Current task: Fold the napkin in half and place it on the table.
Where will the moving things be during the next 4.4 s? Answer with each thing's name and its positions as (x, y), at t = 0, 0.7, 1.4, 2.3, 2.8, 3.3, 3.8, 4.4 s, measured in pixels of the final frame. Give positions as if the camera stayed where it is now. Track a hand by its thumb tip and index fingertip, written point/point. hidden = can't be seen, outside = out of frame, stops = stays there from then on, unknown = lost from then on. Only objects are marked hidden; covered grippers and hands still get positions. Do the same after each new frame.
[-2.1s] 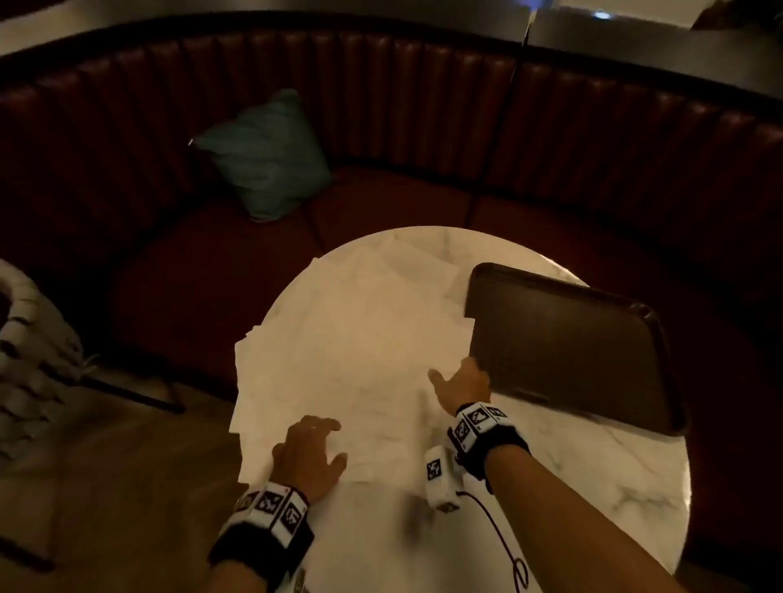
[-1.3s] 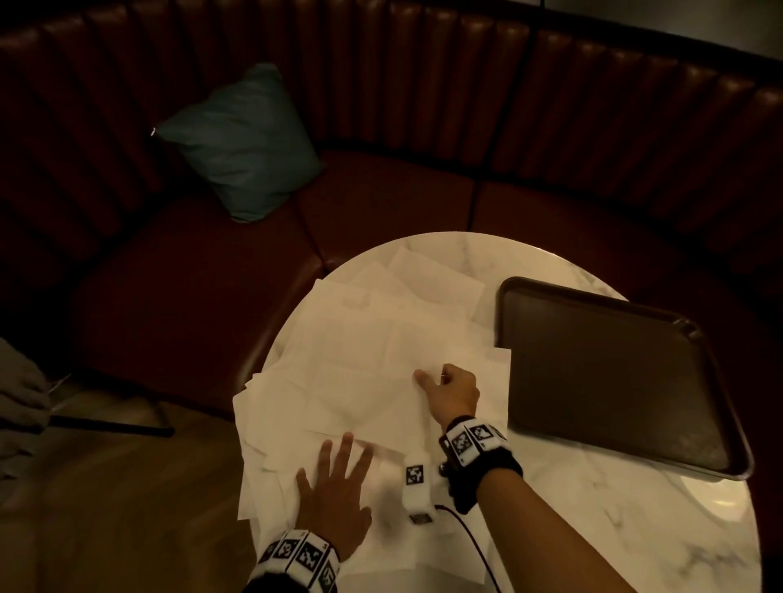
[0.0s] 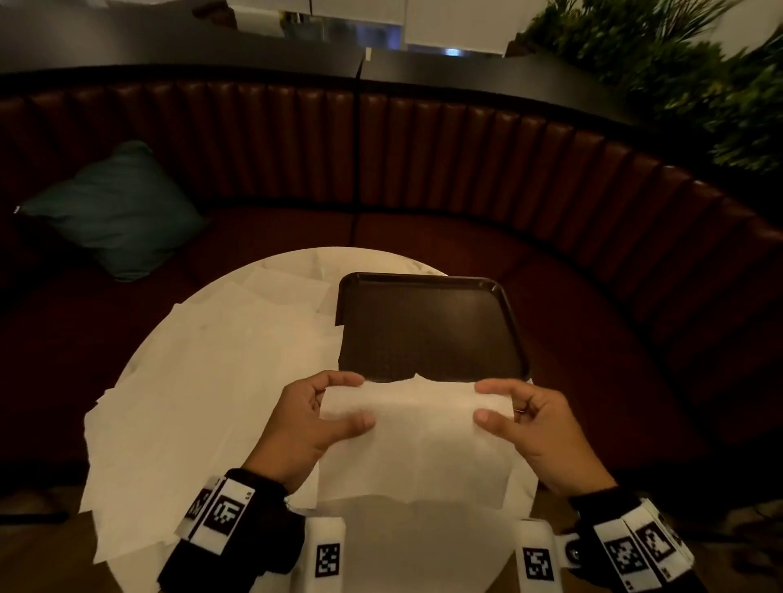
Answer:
white paper napkin: (416, 440) (420, 440) (394, 456) (421, 483) (428, 482) (441, 471) (436, 442) (436, 442)
left hand: (376, 424)/(366, 381) (373, 394)/(366, 407) (347, 407)/(348, 414) (380, 482)/(364, 479) (391, 514)/(381, 504) (441, 545)/(432, 534) (174, 525)/(160, 529) (110, 541)/(93, 546)
right hand: (476, 417)/(473, 386) (467, 404)/(464, 394) (458, 431)/(450, 401) (469, 444)/(459, 433) (441, 428)/(433, 419) (416, 414)/(413, 411) (247, 377)/(276, 355) (224, 393)/(248, 381)

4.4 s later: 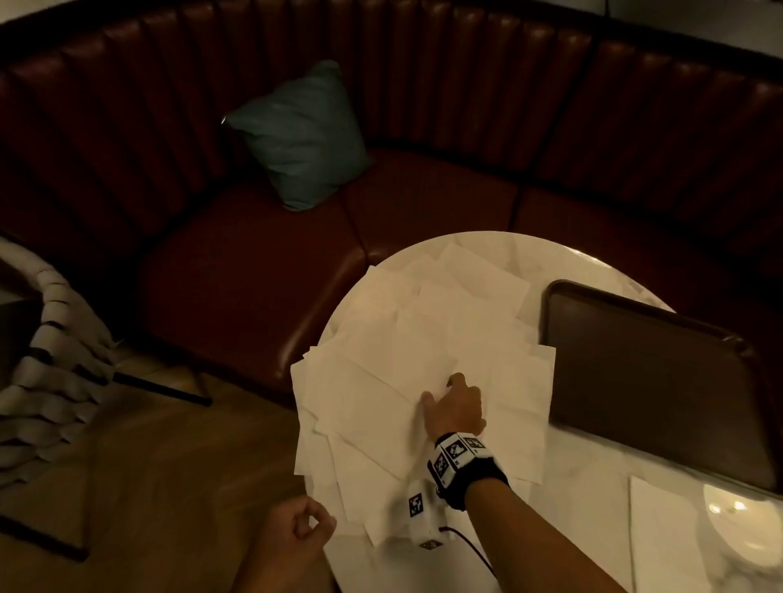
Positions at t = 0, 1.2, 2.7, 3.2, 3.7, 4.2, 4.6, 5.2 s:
white paper napkin: (398, 391) (679, 569) outside outside outside outside (734, 591) outside
left hand: (333, 528)/(327, 535) (570, 484)/(520, 409) (619, 495)/(627, 471) (555, 467)/(602, 504) (653, 511)/(677, 519) (760, 549)/outside (571, 562)/(574, 550) (451, 545)/(459, 534)
right hand: (426, 392)/(447, 383) (706, 431)/(703, 440) outside outside outside/(757, 588) outside (704, 567)/outside (687, 577)/outside

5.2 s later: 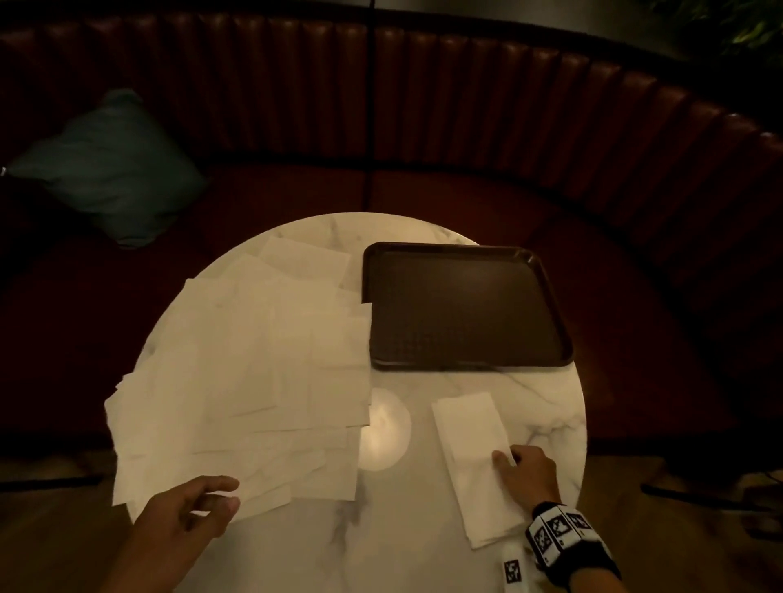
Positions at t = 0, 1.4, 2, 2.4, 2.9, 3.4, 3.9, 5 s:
white paper napkin: hidden (238, 341) (377, 381) (385, 386) (374, 412) (374, 418) (476, 406) (464, 456)
left hand: (239, 502)/(243, 489) (205, 374)/(196, 313) (324, 389)/(327, 356) (341, 403)/(333, 346) (303, 361)/(295, 359) (287, 363)/(294, 373) (354, 449)/(356, 438) (215, 532)/(211, 525)
right hand: (496, 453)/(503, 475) (264, 330)/(259, 328) (436, 380)/(426, 372) (465, 368)/(451, 349) (467, 385)/(460, 359) (466, 370)/(465, 384) (526, 447)/(533, 439) (493, 512)/(508, 513)

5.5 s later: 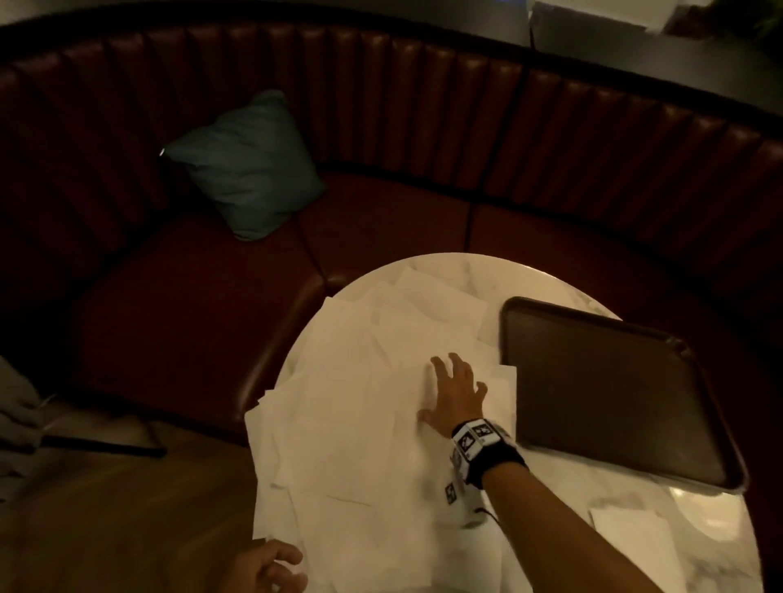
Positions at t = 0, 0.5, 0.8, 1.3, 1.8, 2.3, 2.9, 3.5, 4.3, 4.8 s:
white paper napkin: hidden (445, 429) (448, 421) (712, 577) outside outside outside (659, 568) stops
left hand: (298, 572)/(304, 568) (299, 554)/(296, 541) (408, 509)/(386, 453) (692, 573)/(638, 517) (691, 561)/outside (711, 586)/(727, 592) (666, 542)/(681, 554) (653, 544)/(647, 520) outside (291, 565)/(292, 550)
right hand: (417, 411)/(436, 358) (448, 387)/(453, 378) (496, 395)/(497, 390) outside outside outside outside outside (412, 405)/(466, 390) (409, 419)/(417, 360)

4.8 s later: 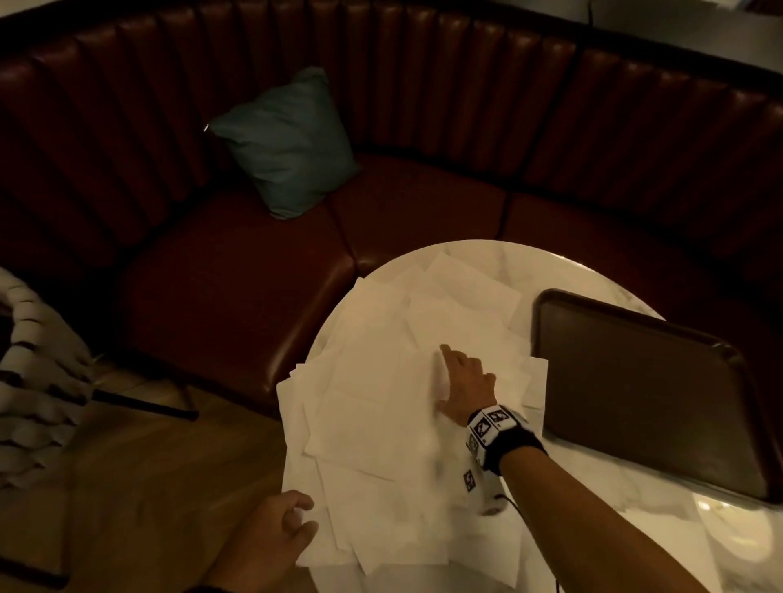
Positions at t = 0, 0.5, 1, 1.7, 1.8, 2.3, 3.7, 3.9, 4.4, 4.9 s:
white paper napkin: (431, 410) (450, 403) (660, 534) outside outside outside outside (683, 574) stops
left hand: (317, 528)/(319, 514) (409, 472)/(372, 431) (604, 511)/(573, 439) (603, 485)/(613, 497) (608, 480)/(621, 503) (634, 577)/(649, 585) outside/(642, 582) outside/(633, 570) (383, 566)/(376, 553) (320, 539)/(316, 529)
right hand: (435, 403)/(446, 345) (494, 370)/(491, 377) (752, 525)/(699, 482) outside outside outside (691, 592)/(719, 578) (703, 590)/(738, 577) (453, 421)/(478, 396) (453, 387)/(492, 418)

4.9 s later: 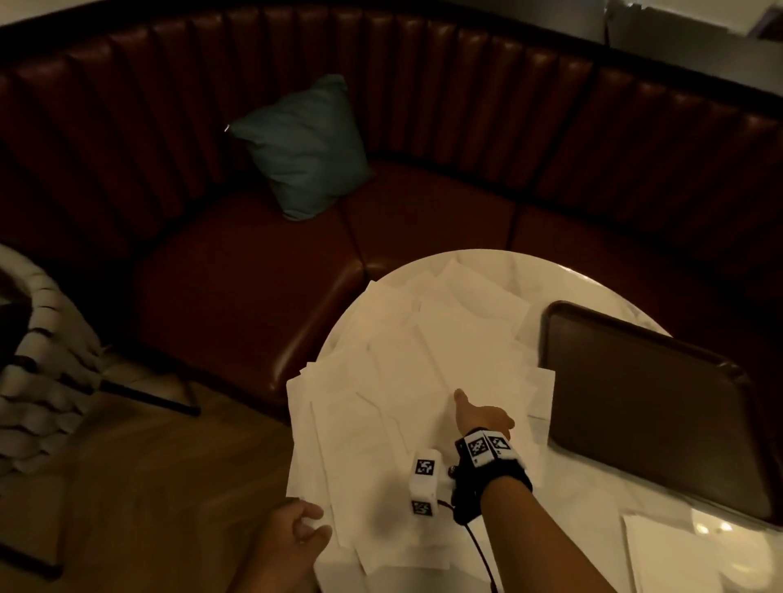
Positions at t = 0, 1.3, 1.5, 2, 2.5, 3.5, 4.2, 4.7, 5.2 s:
white paper napkin: (428, 403) outside (711, 547) (718, 497) (734, 555) outside (683, 572) stops
left hand: (325, 537)/(322, 527) (687, 553)/(656, 493) (713, 521)/(669, 466) (662, 453)/(683, 431) (633, 421)/(678, 473) (670, 573)/(677, 560) (431, 497)/(427, 481) (325, 494)/(325, 476) (340, 479)/(341, 463)
right hand: (460, 393)/(498, 425) outside outside/(782, 542) outside outside outside (532, 465)/(539, 452) (448, 385)/(491, 389) (494, 392)/(498, 397)

